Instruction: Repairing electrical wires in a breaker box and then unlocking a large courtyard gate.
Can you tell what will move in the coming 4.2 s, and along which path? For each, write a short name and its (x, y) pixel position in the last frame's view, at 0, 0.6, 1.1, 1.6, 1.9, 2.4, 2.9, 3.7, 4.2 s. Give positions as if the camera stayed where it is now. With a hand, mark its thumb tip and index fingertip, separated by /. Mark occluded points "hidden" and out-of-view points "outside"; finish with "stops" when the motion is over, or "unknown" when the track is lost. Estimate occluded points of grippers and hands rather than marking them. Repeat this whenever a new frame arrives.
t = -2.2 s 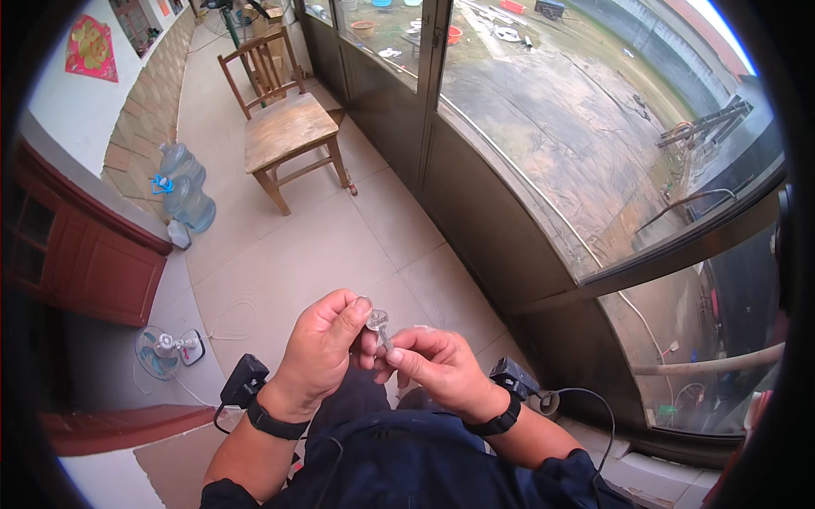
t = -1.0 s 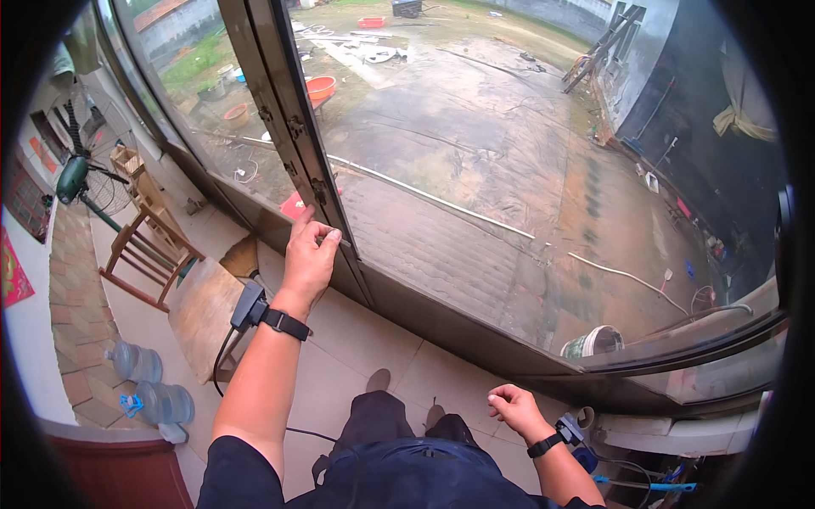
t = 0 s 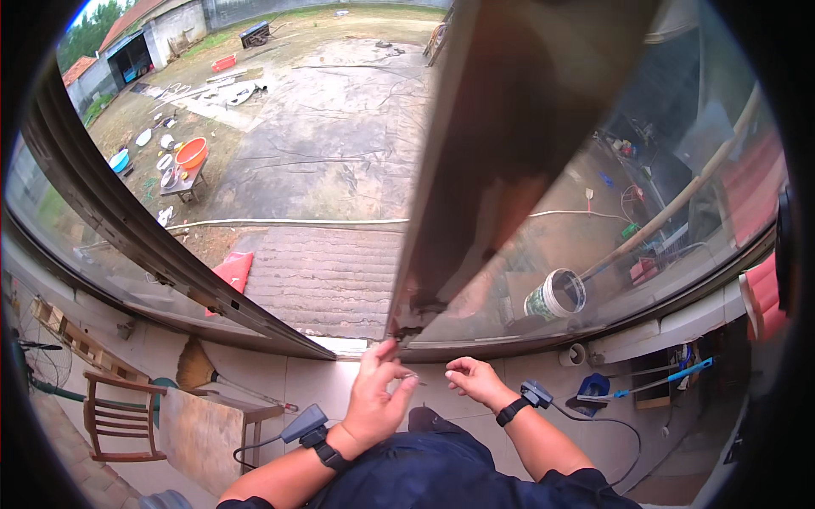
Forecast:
single silver key: (416, 382) (459, 253) (459, 208) (375, 211) (336, 206) (313, 198) (309, 148) (328, 83) hidden
brown-framed sliding glass door: (579, 255) (629, 347) (625, 392) (625, 392) (625, 392) hidden hidden hidden hidden
left hand: (413, 379)/(408, 372) (450, 246)/(456, 249) (446, 202)/(451, 206) (373, 210)/(371, 210) (336, 206)/(334, 206) (310, 197)/(310, 199) (308, 146)/(307, 148) (328, 82)/(328, 82) (336, 71)/(336, 72)
right hand: (449, 375)/(449, 369) (513, 356)/(521, 352) (513, 383)/(515, 385) (467, 329)/(465, 332) (455, 253)/(454, 256) (412, 176)/(413, 180) (401, 145)/(402, 148) (393, 103)/(393, 105) (392, 69)/(392, 71)

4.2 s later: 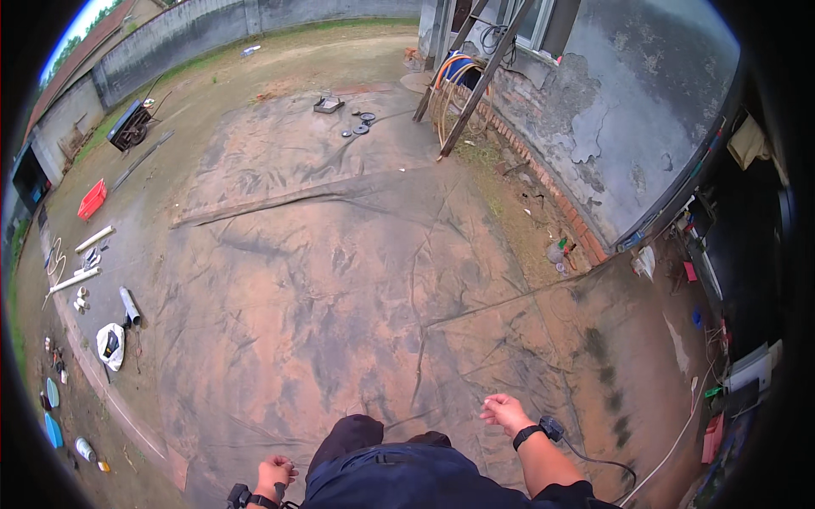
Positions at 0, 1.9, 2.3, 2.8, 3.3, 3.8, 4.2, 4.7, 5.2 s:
left hand: (289, 463)/(289, 460) (343, 96)/(342, 97) (352, 69)/(352, 70) (359, 61)/(358, 62) (359, 46)/(359, 47) (359, 40)/(359, 41) (358, 36)/(358, 37) (362, 28)/(362, 28) (365, 29)/(365, 29)
right hand: (487, 402)/(485, 402) (422, 91)/(422, 94) (422, 87)/(422, 89) (417, 62)/(416, 64) (413, 52)/(413, 54) (406, 43)/(407, 44) (401, 40)/(402, 42) (400, 39)/(400, 41) (402, 32)/(402, 34)

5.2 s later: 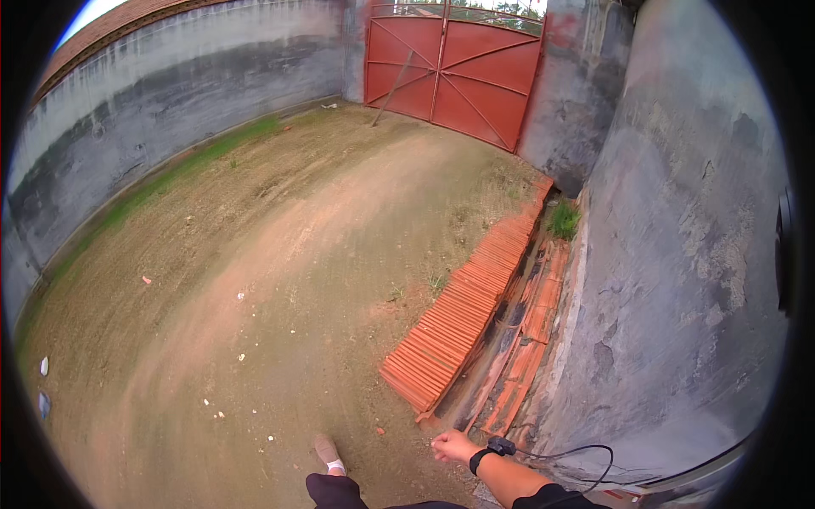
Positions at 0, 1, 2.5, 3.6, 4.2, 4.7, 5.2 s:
single silver key: hidden (333, 115) hidden (407, 83) (409, 80) (409, 78) (416, 74)
left hand: outside (330, 115)/(332, 118) (386, 94)/(385, 95) (407, 83)/(407, 83) (409, 80)/(409, 80) (409, 78)/(409, 79) (416, 74)/(416, 74)
right hand: (434, 445)/(434, 447) (401, 227)/(400, 232) (433, 138)/(432, 141) (433, 86)/(433, 88) (428, 76)/(432, 77) (426, 78)/(428, 79) (426, 73)/(425, 74)

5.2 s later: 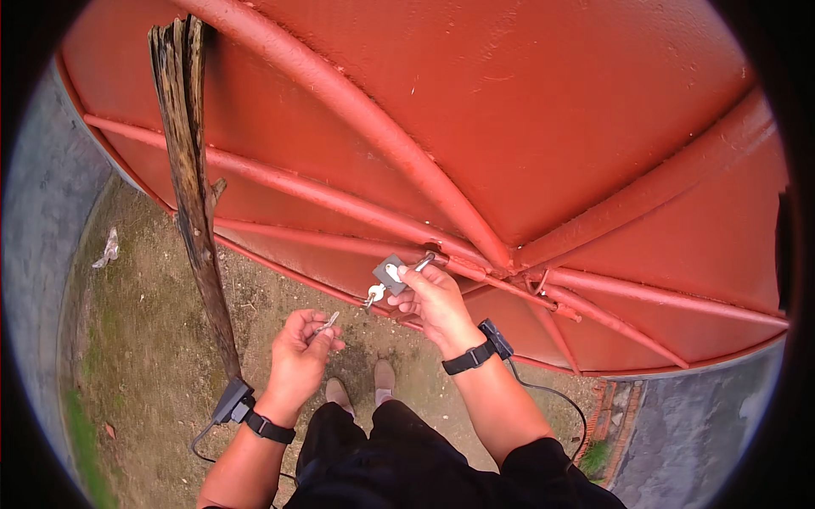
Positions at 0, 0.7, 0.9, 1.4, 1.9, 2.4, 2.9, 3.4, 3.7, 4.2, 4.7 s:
single silver key: (329, 323) (354, 293) (363, 295) hidden hidden hidden hidden hidden (365, 329) hidden hidden
grey padlock: (393, 274) (396, 273) (394, 274) (398, 277) (398, 282) (398, 284) (396, 274) (403, 269) (412, 269) (416, 273) (424, 276)
bunch of keys on a ring: (373, 296) (375, 297) (375, 298) (381, 302) (382, 308) (381, 312) (370, 342) (387, 336) (386, 329) (397, 331) (400, 335)
left hand: (328, 334)/(328, 324) (358, 308)/(361, 298) (371, 308)/(372, 297) (381, 308)/(383, 308) (382, 311)/(378, 317) (384, 315)/(381, 323) (375, 341)/(372, 336) (385, 348)/(385, 335) (381, 347)/(373, 325) (392, 344)/(389, 322) (392, 350)/(386, 336)
right hand: (405, 270)/(398, 277) (407, 272)/(401, 279) (407, 273)/(403, 281) (405, 276)/(404, 283) (406, 279)/(405, 285) (407, 281)/(406, 286) (408, 274)/(401, 276) (424, 264)/(411, 269) (435, 262)/(412, 266) (441, 265)/(414, 267) (444, 270)/(419, 270)

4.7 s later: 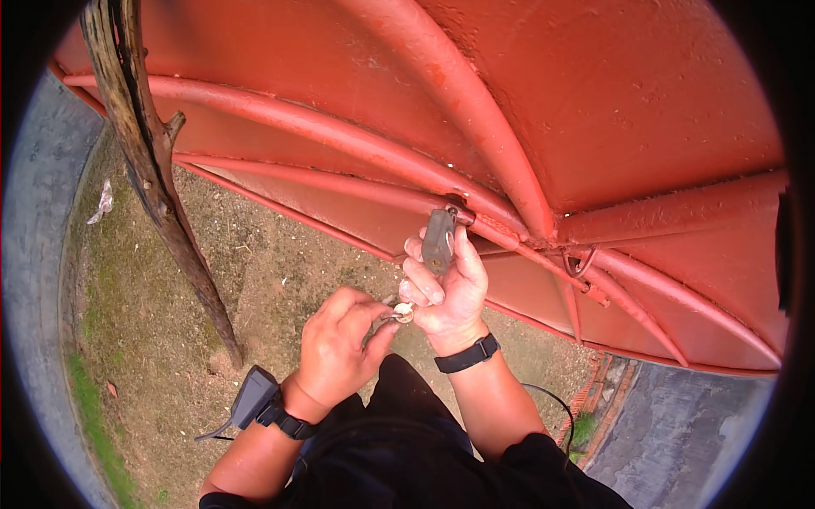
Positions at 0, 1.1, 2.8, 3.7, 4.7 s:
single silver key: hidden (389, 276) (388, 270) (392, 276) (366, 346)
grey padlock: (439, 239) (408, 242) stops
bunch of keys on a ring: (401, 312) (405, 310) (413, 305) (417, 306) (408, 308)
left hand: (389, 328)/(383, 313) (384, 286)/(381, 274) (391, 279)/(393, 296) (395, 285)/(403, 303) (379, 344)/(390, 343)
right hand: (465, 231)/(432, 229) (432, 236)/(420, 247) (421, 241)/(410, 240) (427, 239)/(414, 247) (430, 235)/(418, 244)

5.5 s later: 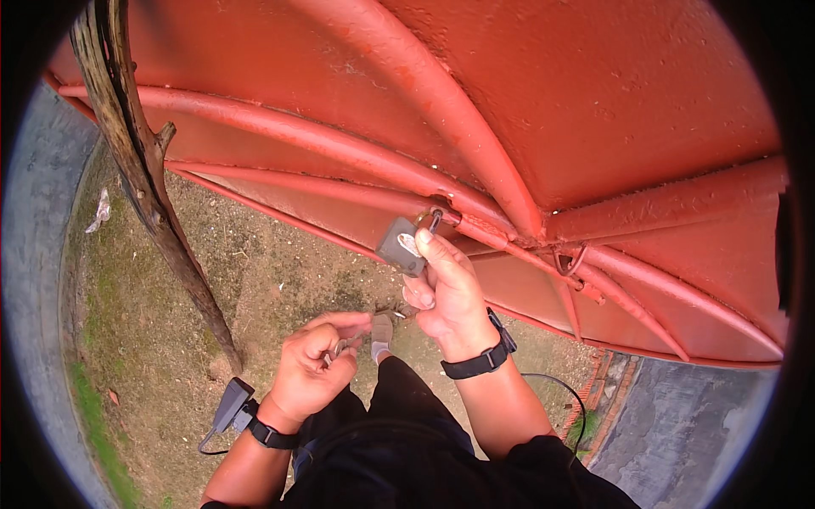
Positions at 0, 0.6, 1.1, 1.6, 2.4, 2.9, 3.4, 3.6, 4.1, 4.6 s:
single silver key: (334, 352) (359, 326) (380, 303) (365, 281) (366, 272) (331, 290) (302, 304) (291, 326) (258, 364) (231, 441)
grey padlock: (404, 244) (406, 243) (405, 240) (402, 241) (397, 250) (392, 253) (398, 251) (402, 250) (409, 244) (415, 224)
bunch of keys on a ring: (392, 314) (389, 315) (397, 319) (383, 293) (383, 285) (383, 281) (386, 275) (389, 277) (390, 278) (399, 253)
left hand: (347, 349)/(338, 360) (373, 335)/(379, 318) (398, 333)/(393, 328) (375, 302)/(382, 306) (384, 296)/(386, 295) (385, 289)/(387, 289) (309, 320)/(321, 303) (297, 340)/(306, 319) (265, 378)/(259, 342) (226, 446)/(222, 436)
right hand: (427, 234)/(411, 245) (431, 231)/(413, 240) (428, 227)/(410, 232) (428, 232)/(404, 235) (415, 245)/(400, 240) (409, 249)/(396, 247) (413, 246)/(408, 249) (417, 243)/(411, 250) (421, 238)/(417, 243) (428, 226)/(422, 223)

